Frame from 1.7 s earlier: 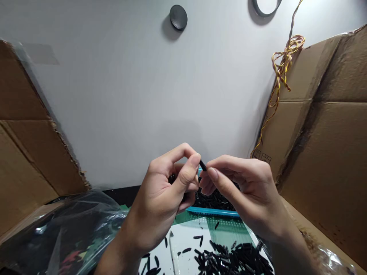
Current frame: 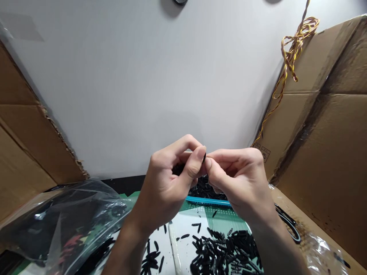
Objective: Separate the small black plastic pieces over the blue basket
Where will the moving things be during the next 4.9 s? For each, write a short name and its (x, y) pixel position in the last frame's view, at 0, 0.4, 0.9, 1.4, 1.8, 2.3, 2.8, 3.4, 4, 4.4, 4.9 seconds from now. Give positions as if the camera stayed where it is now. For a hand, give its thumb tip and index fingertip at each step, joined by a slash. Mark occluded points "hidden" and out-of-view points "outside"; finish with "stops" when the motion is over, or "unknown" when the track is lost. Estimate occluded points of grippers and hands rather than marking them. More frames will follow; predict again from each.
handful of small black plastic pieces: (178, 172) (179, 180) (178, 176) (173, 170) (178, 172) (177, 172) (179, 173) (177, 172) (176, 172) (174, 170) (173, 168)
small black plastic piece: (204, 158) (207, 158) (204, 148) (197, 146) (209, 146) (209, 148) (208, 148) (209, 148) (210, 143) (207, 149) (205, 149)
left hand: (208, 150)/(202, 172) (202, 147)/(202, 169) (196, 144)/(201, 158) (193, 135)/(187, 164) (201, 143)/(196, 175) (202, 145)/(201, 163) (205, 147)/(206, 166) (203, 146)/(203, 163) (205, 146)/(205, 156) (202, 143)/(204, 164) (199, 140)/(196, 167)
right hand: (199, 169)/(208, 190) (201, 164)/(211, 180) (210, 156)/(211, 165) (202, 167)/(205, 172) (210, 153)/(217, 147) (207, 161)/(218, 151) (213, 154)/(215, 151) (211, 157)/(214, 154) (215, 150)/(214, 147) (213, 150)/(209, 152) (211, 154)/(207, 154)

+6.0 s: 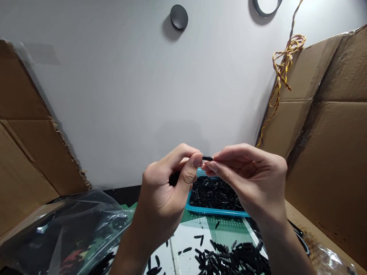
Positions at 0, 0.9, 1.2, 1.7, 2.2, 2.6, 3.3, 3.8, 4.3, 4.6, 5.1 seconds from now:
handful of small black plastic pieces: (175, 180) (174, 180) (166, 178) (169, 175) (175, 177) (178, 189) (185, 185) stops
small black plastic piece: (208, 158) (206, 157) (198, 153) (197, 153) (204, 160) (204, 159) hidden hidden hidden hidden hidden
small black plastic piece: hidden hidden hidden hidden hidden hidden hidden (208, 157) (200, 157) (201, 160) (207, 158)
left hand: (201, 156)/(204, 173) (198, 155)/(201, 174) (188, 150)/(193, 169) (187, 148)/(182, 182) (197, 152)/(184, 188) (193, 146)/(193, 177) (191, 141)/(193, 152) (196, 144)/(203, 165) (200, 147)/(197, 170) (201, 149)/(196, 179) (198, 146)/(198, 167)
right hand: (208, 166)/(215, 161) (216, 159)/(219, 161) (216, 156)/(212, 157) (206, 169)/(211, 169) (204, 165)/(202, 161) (210, 163)/(207, 168) (186, 185)/(182, 188) (214, 151)/(213, 158) (206, 155)/(201, 161) (207, 156)/(203, 171) (212, 152)/(211, 170)

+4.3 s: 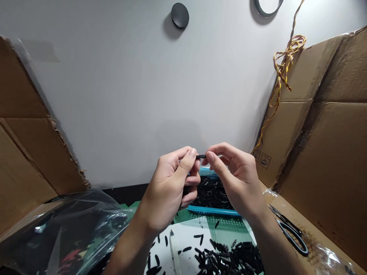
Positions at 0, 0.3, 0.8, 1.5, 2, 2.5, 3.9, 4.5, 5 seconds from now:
handful of small black plastic pieces: (187, 187) (187, 188) (186, 187) (179, 181) (181, 181) (186, 185) (178, 179) (175, 186) (174, 183)
small black plastic piece: (201, 157) (202, 159) (208, 157) hidden hidden hidden hidden hidden hidden
small black plastic piece: hidden hidden hidden hidden (187, 174) (205, 159) (203, 160) (205, 155) (205, 158)
left hand: (201, 146)/(198, 170) (202, 149)/(197, 179) (199, 146)/(199, 166) (187, 143)/(183, 144) (193, 149)/(188, 151) (206, 149)/(202, 176) (205, 152)/(198, 181) (199, 148)/(196, 174) (190, 145)/(190, 168)
right hand: (207, 154)/(202, 160) (208, 155)/(204, 170) (213, 151)/(212, 169) (184, 181)/(178, 181) (196, 168)/(192, 176) (211, 155)/(212, 158) (212, 150)/(210, 158) (207, 157)/(207, 156) (208, 164)/(211, 161)

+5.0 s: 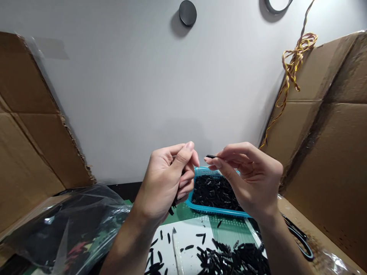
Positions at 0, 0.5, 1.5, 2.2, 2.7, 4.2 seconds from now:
handful of small black plastic pieces: (179, 180) (159, 182) (194, 184) (195, 180) (203, 182) (179, 173)
small black plastic piece: hidden hidden (212, 161) (212, 156) (218, 153) hidden
left hand: (196, 142)/(196, 165) (157, 153)/(150, 158) (209, 147)/(207, 173) (210, 148)/(204, 169) (215, 148)/(212, 167) (183, 150)/(179, 160)
right hand: (214, 162)/(218, 159) (210, 164)/(206, 157) (216, 160)/(220, 159) (216, 155)/(217, 157) (221, 150)/(220, 149) (186, 189)/(176, 191)

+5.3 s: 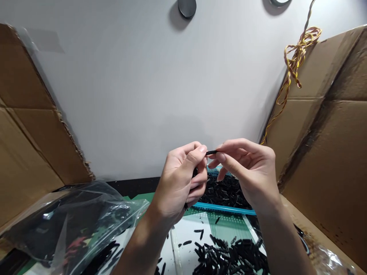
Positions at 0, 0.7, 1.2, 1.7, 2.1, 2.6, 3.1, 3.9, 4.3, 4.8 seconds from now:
handful of small black plastic pieces: (193, 177) (190, 172) (189, 166) (187, 166) (187, 167) (187, 167) (188, 167) (186, 173) (174, 174) (175, 173)
left hand: (210, 145)/(202, 167) (211, 144)/(202, 156) (216, 145)/(205, 154) (211, 143)/(204, 153) (214, 145)/(206, 155) (213, 145)/(206, 155) (216, 145)/(206, 156) (197, 139)/(192, 145) (179, 142)/(173, 143) (176, 140)/(172, 144)
right hand: (214, 157)/(217, 153) (211, 155)/(215, 152) (210, 152)/(216, 150) (211, 154)/(215, 149) (209, 154)/(214, 151) (209, 153)/(215, 150) (211, 155)/(217, 152) (219, 147)/(219, 148) (199, 169)/(198, 165) (190, 184)/(186, 187)

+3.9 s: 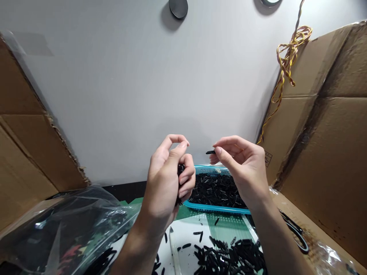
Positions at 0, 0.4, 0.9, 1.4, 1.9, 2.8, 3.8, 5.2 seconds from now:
handful of small black plastic pieces: (181, 176) (169, 178) (170, 176) (183, 171) hidden hidden (169, 183) (135, 183)
small black plastic piece: hidden hidden (178, 185) (206, 154) (212, 153) (213, 157) hidden hidden
left hand: (192, 141)/(187, 147) (173, 144)/(167, 146) (171, 143)/(166, 147) (207, 148)/(203, 171) (214, 156)/(212, 177) (211, 152)/(210, 178) (169, 161)/(154, 171) (128, 142)/(113, 160)
right hand: (214, 148)/(214, 149) (195, 171)/(193, 167) (185, 187)/(181, 191) (206, 154)/(210, 160) (206, 158)/(213, 164) (211, 158)/(218, 166) (179, 189)/(179, 197) (206, 243)/(207, 237)

